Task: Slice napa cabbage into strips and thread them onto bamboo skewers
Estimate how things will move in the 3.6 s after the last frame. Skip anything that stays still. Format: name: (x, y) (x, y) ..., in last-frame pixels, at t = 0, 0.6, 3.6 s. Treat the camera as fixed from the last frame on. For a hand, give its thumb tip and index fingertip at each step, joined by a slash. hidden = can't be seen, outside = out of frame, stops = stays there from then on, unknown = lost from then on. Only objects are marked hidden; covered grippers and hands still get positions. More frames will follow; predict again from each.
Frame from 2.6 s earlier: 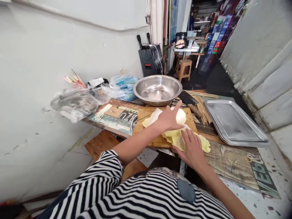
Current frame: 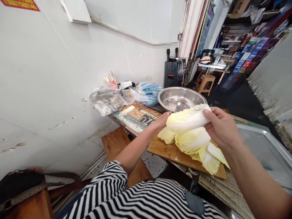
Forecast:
napa cabbage head: (188, 119) (198, 135) (204, 127)
left hand: (173, 112)/(174, 113) (197, 147)/(196, 127) unknown
right hand: (200, 110)/(201, 114) (204, 135)/(203, 131) (204, 126)/(201, 119)

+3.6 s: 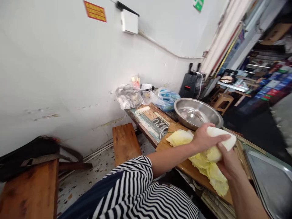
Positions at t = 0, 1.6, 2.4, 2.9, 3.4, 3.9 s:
napa cabbage head: (217, 144) (224, 148) (197, 132) (198, 133) (204, 137) (226, 146)
right hand: (219, 142)/(215, 134) (220, 145)/(233, 141) unknown

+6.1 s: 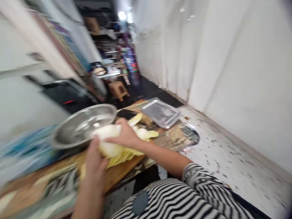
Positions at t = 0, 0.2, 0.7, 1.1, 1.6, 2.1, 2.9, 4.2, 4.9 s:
napa cabbage head: (109, 140) (103, 142) (75, 146) (88, 146) (113, 138) (116, 127) (123, 125) (93, 136) (80, 141)
left hand: (98, 135)/(104, 132) (90, 133)/(101, 130) (43, 155)/(63, 138) (58, 142)/(88, 131) (113, 133)/(110, 124) (121, 135)/(112, 123) (99, 134)/(94, 133) (99, 140)/(92, 124) (57, 142)/(77, 132)
right hand: (100, 142)/(114, 128) (99, 138)/(111, 126) (109, 117)/(122, 113) (106, 128)/(114, 122) (110, 133)/(113, 128) unknown

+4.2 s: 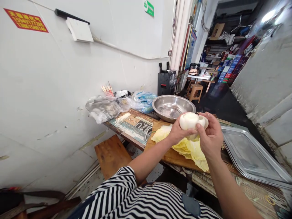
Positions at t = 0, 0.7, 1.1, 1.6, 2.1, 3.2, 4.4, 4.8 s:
napa cabbage head: (190, 123) (173, 118) (188, 122) (194, 126) (215, 126) (175, 114) (190, 122) (192, 123)
left hand: (197, 132)/(190, 114) (165, 109)/(176, 111) (194, 124)/(187, 113) (186, 115)/(181, 112) (187, 123)/(181, 115) (182, 117)/(172, 109) (190, 129)/(187, 114) (193, 132)/(185, 117)
right hand: (197, 125)/(205, 114) (193, 125)/(197, 123) (188, 126)/(191, 118) (194, 127)/(201, 120) (223, 124)/(218, 121) (194, 125)/(200, 120) (192, 129)/(201, 124) (193, 130)/(203, 121)

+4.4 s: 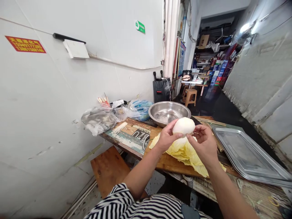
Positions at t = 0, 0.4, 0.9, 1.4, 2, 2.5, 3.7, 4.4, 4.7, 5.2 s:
napa cabbage head: (184, 127) (185, 128) (191, 135) (191, 137) (193, 140) (194, 142) (216, 137) (195, 130) (196, 135) (197, 139)
left hand: (184, 135)/(181, 119) (187, 137)/(179, 122) (191, 147)/(182, 133) (192, 151)/(182, 137) (193, 145)/(185, 141) (190, 139)/(188, 141) (180, 130)/(178, 125) (190, 133)/(191, 126) (191, 135)/(193, 130) (187, 136)/(194, 132)
right hand: (187, 134)/(195, 128) (187, 135)/(196, 125) (186, 141)/(194, 128) (186, 143)/(194, 130) (190, 139)/(195, 130) (193, 140)/(191, 132) (215, 131)/(219, 132) (193, 138)/(198, 127) (193, 139)/(196, 130) (198, 144)/(196, 132)

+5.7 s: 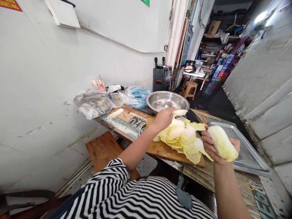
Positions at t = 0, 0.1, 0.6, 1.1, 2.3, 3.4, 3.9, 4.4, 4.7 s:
napa cabbage head: (222, 143) (218, 138) (192, 127) (190, 128) (136, 106) (139, 116) stops
pile of loose cabbage leaves: (182, 137) (182, 137) (182, 137) (182, 137) (182, 137) (182, 137) (186, 128) (169, 128) (167, 125)
pale cabbage leaf: (155, 130) (155, 130) (155, 130) (155, 130) (155, 130) (155, 130) (155, 130) (142, 123) (139, 121)
long narrow cabbage leaf: (204, 151) (204, 151) (204, 151) (204, 151) (204, 151) (204, 151) (204, 151) (186, 142) (184, 137)
left hand: (174, 114)/(181, 112) (179, 125)/(182, 120) (194, 136)/(193, 119) (192, 137)/(191, 119) (135, 102)/(131, 99) unknown
right hand: (226, 136)/(205, 126) (220, 132)/(206, 125) (190, 128)/(200, 116) (191, 134)/(192, 122) (188, 126)/(191, 123) (195, 144)/(198, 138) (181, 136)/(187, 133) (163, 129)/(171, 127) (163, 128)/(170, 124)

